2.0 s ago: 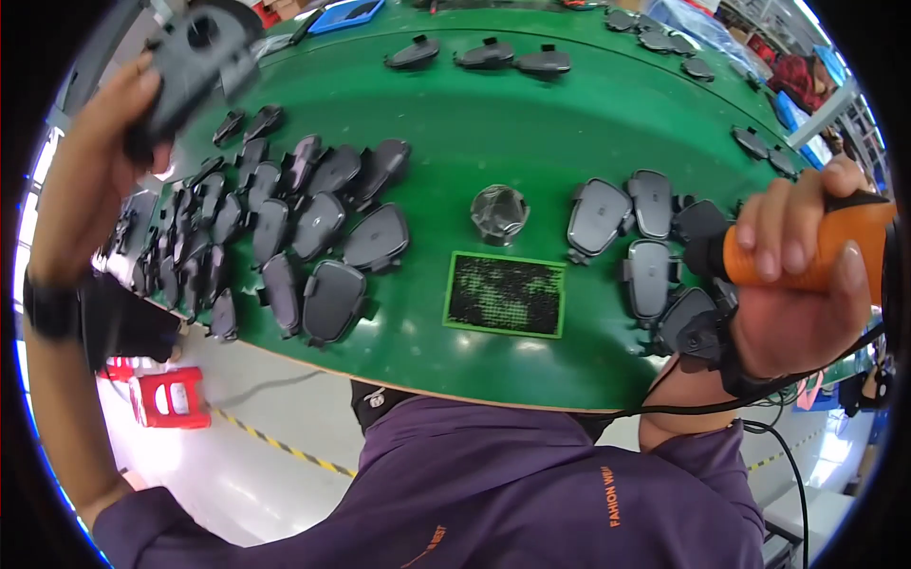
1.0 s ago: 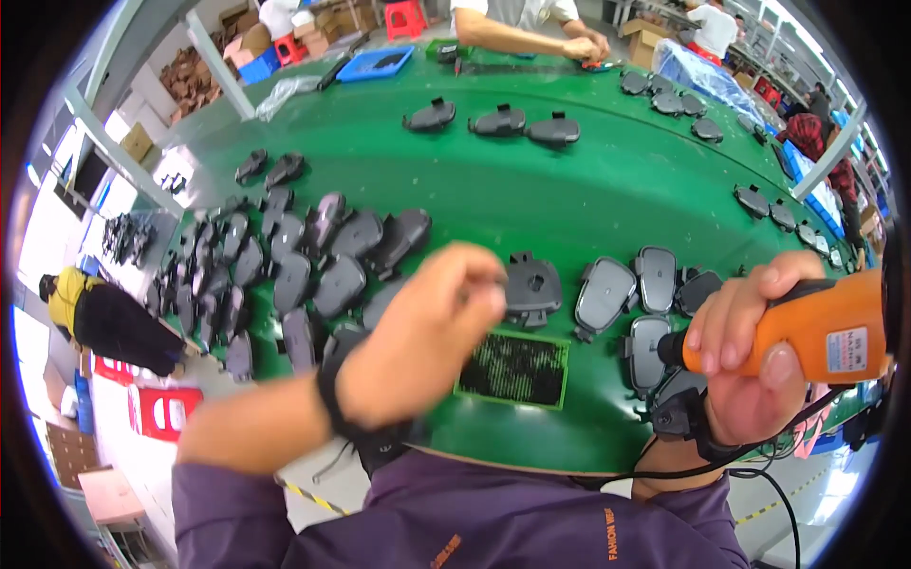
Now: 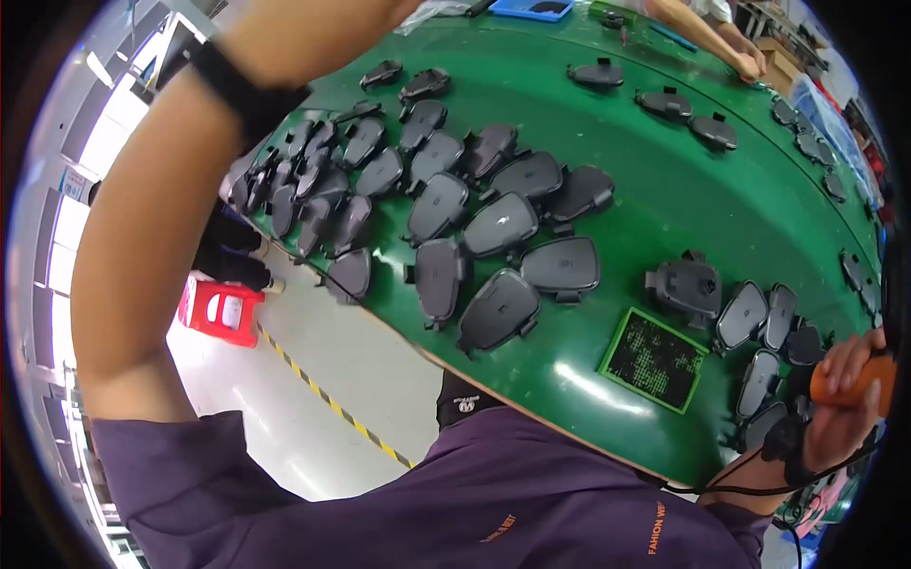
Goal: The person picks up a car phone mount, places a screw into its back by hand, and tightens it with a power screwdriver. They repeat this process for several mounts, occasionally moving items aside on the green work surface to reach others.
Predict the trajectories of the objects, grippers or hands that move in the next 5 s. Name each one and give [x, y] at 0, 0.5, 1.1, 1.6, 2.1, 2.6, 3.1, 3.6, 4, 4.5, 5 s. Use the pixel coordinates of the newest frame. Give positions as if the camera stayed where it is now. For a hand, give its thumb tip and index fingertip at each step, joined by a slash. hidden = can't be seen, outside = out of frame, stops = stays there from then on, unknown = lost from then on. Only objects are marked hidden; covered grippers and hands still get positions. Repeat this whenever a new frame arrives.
orange power screwdriver: [854, 381] [870, 378] [866, 366] [850, 397] [849, 393] [841, 372] [840, 398] [827, 406] [828, 400] [829, 402] [843, 390]
black car phone mount: [596, 74] [596, 74] [592, 85] outside [197, 108] [310, 283] [423, 262] [371, 290] [385, 285] [368, 348] [385, 214]
left hand: [419, 0]/outside [566, 58]/[579, 39] [575, 100]/[606, 75] [390, 25]/outside [213, 87]/[200, 62] [336, 287]/[289, 253] [452, 265]/[392, 215] [384, 290]/[369, 261] [402, 290]/[387, 264] [382, 370]/[387, 312] [397, 240]/[365, 186]
right hand: [874, 382]/[873, 333] [865, 382]/[869, 342] [858, 376]/[865, 333] [862, 403]/[867, 348] [862, 396]/[865, 342] [863, 374]/[858, 327] [850, 407]/[855, 347] [861, 415]/[873, 343] unknown

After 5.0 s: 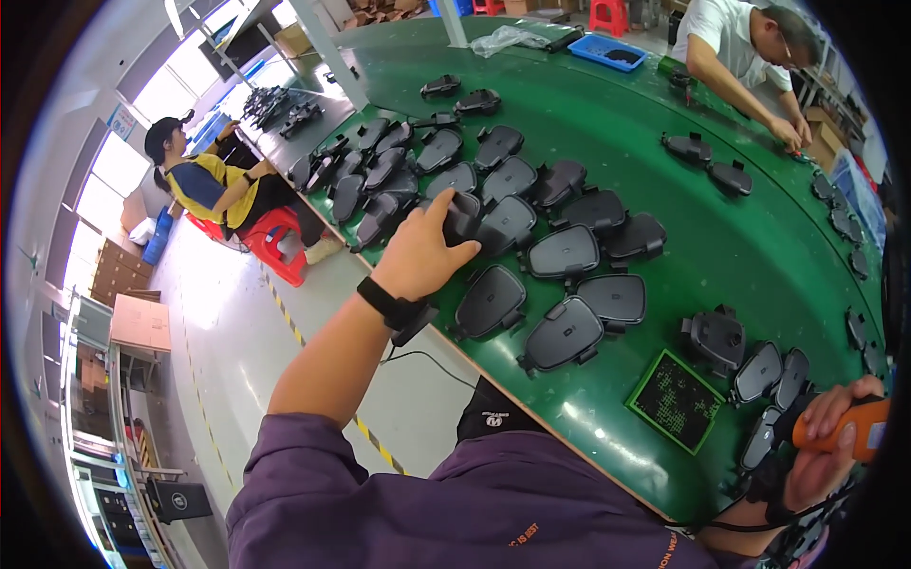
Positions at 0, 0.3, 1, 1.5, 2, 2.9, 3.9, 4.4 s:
orange power screwdriver: [843, 428] [856, 438] [864, 418] [870, 416] [860, 404] [834, 371] [844, 379] [852, 356]
black car phone mount: [455, 218] [468, 223] [463, 238] stops
left hand: [461, 244]/[441, 187] [476, 247]/[454, 199] [632, 456]/[657, 437] [670, 404]/[672, 397] [680, 396]/[680, 389] [704, 395]/[727, 365] [725, 391]/[746, 360] [719, 365]/[744, 323]
right hand: [846, 422]/[853, 379] [845, 440]/[856, 387] unknown

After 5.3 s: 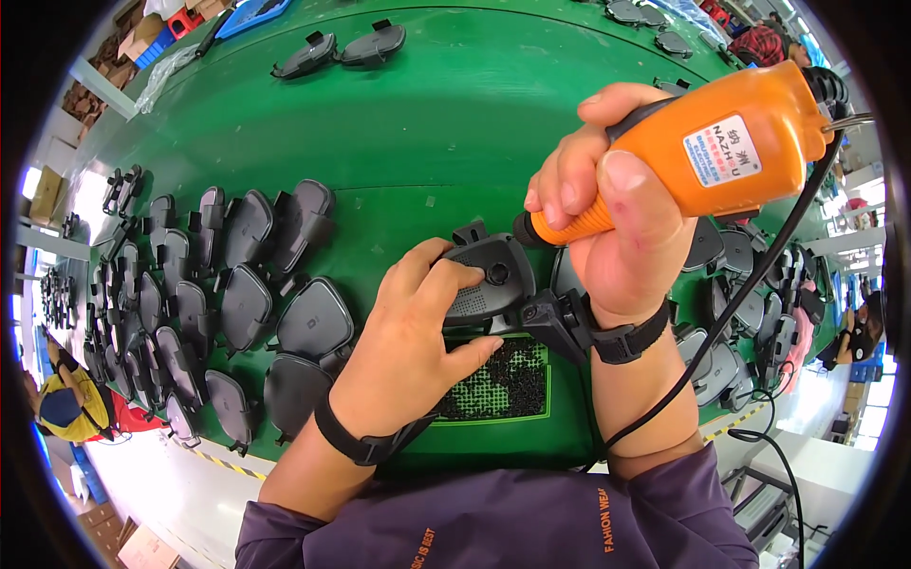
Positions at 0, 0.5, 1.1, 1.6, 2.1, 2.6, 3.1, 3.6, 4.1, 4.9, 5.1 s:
orange power screwdriver: [683, 159] [656, 143] [626, 143] [691, 205] [750, 453] [713, 425] [661, 438] [652, 405] [485, 309] [642, 296] [776, 380]
black car phone mount: [481, 279] [484, 279] [483, 277] [479, 280] [468, 290] [468, 290] [468, 290] [468, 290] [466, 278] [462, 278] [472, 281]
left hand: [487, 343]/[475, 276] [487, 339]/[479, 276] [486, 335]/[476, 270] [481, 332]/[466, 273] [454, 393]/[451, 376] [466, 374]/[459, 363] [479, 380]/[482, 338] [480, 351]/[460, 270] [477, 322]/[442, 247] [462, 315]/[434, 248] [492, 382]/[501, 338]
right hand: [619, 151]/[586, 103] [612, 142]/[569, 99] [578, 137]/[552, 126] [626, 195]/[598, 112] [760, 497]/[730, 192] [698, 472]/[655, 212] [712, 502]/[691, 292] [733, 447]/[666, 226] [416, 325]/[377, 201] [519, 326]/[507, 193] [778, 398]/[758, 221]

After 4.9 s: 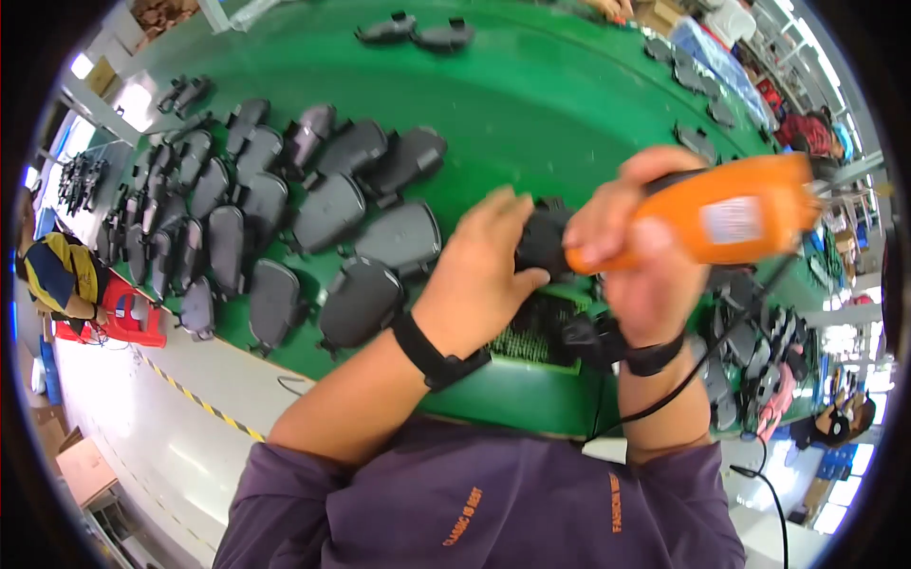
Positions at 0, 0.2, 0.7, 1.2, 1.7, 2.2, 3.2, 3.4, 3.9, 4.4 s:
orange power screwdriver: [697, 218] [767, 280] [775, 304] [759, 298] [752, 311] [750, 312] [753, 274] [745, 248] [724, 237] [721, 230]
left hand: [532, 269]/[528, 208] [544, 330]/[563, 291] [560, 344]/[562, 337] [529, 316]/[554, 287] [561, 335]/[573, 260] [572, 334]/[592, 254] [544, 288]/[580, 235] [521, 279]/[548, 242] [522, 275]/[547, 246] [525, 271]/[549, 244]
right hand: [645, 211]/[630, 161] [770, 284]/[752, 197] [786, 321]/[767, 217] [772, 328]/[751, 227] [780, 353]/[764, 246] [783, 366]/[770, 258] [758, 261]/[728, 192] [743, 247]/[717, 183] [694, 224]/[676, 200] [700, 220]/[684, 188]

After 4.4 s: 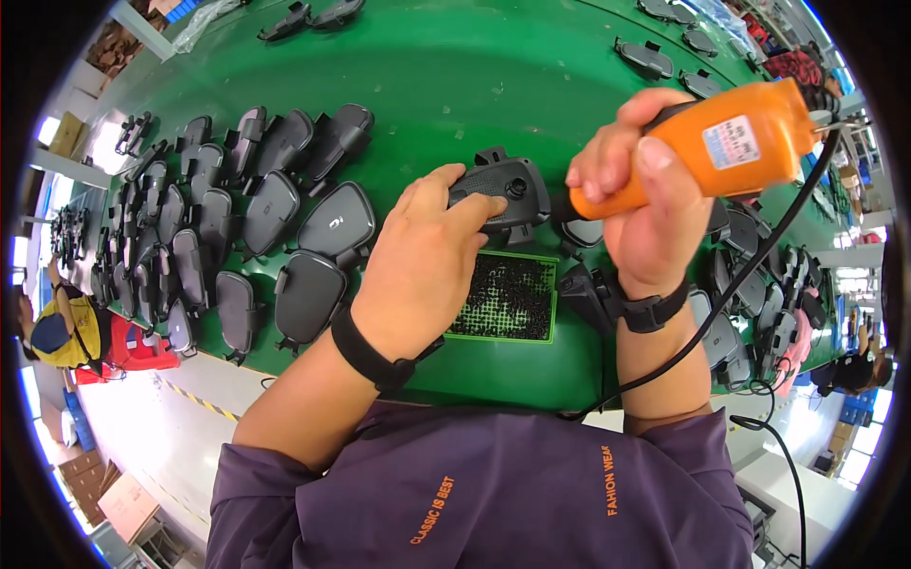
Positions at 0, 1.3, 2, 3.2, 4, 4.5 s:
orange power screwdriver: [695, 154] [734, 240] [684, 155] [483, 48] [844, 389] [856, 378]
black car phone mount: [497, 198] [479, 194] [479, 194] [464, 213] [516, 198] [480, 61]
left hand: [472, 235]/[493, 201] [493, 286]/[491, 269] [475, 250]/[472, 227] [473, 222]/[452, 191] [501, 207]/[480, 166] [454, 41]/[457, 32]
right hand: [659, 143]/[635, 106] [798, 283]/[674, 132] [776, 160]/[578, 26] [397, 87]/[413, 62] [852, 398]/[847, 282] [846, 402]/[848, 286]

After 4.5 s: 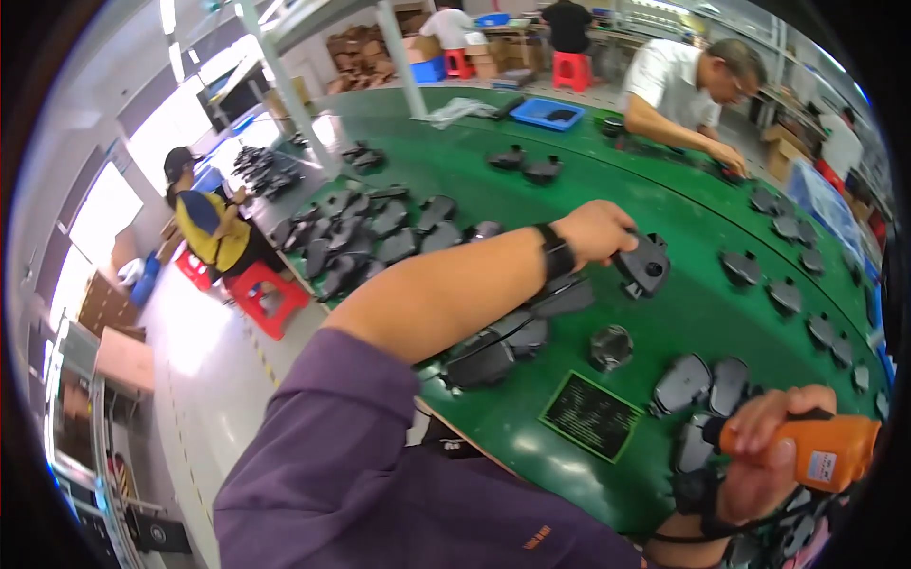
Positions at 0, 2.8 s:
orange power screwdriver: [797, 447] [744, 399]
black car phone mount: [642, 263] [528, 211]
black car phone mount: [507, 158] [352, 138]
left hand: [632, 245]/[635, 237] [346, 145]/[338, 143]
right hand: [782, 451]/[793, 396] [781, 418]/[792, 359]

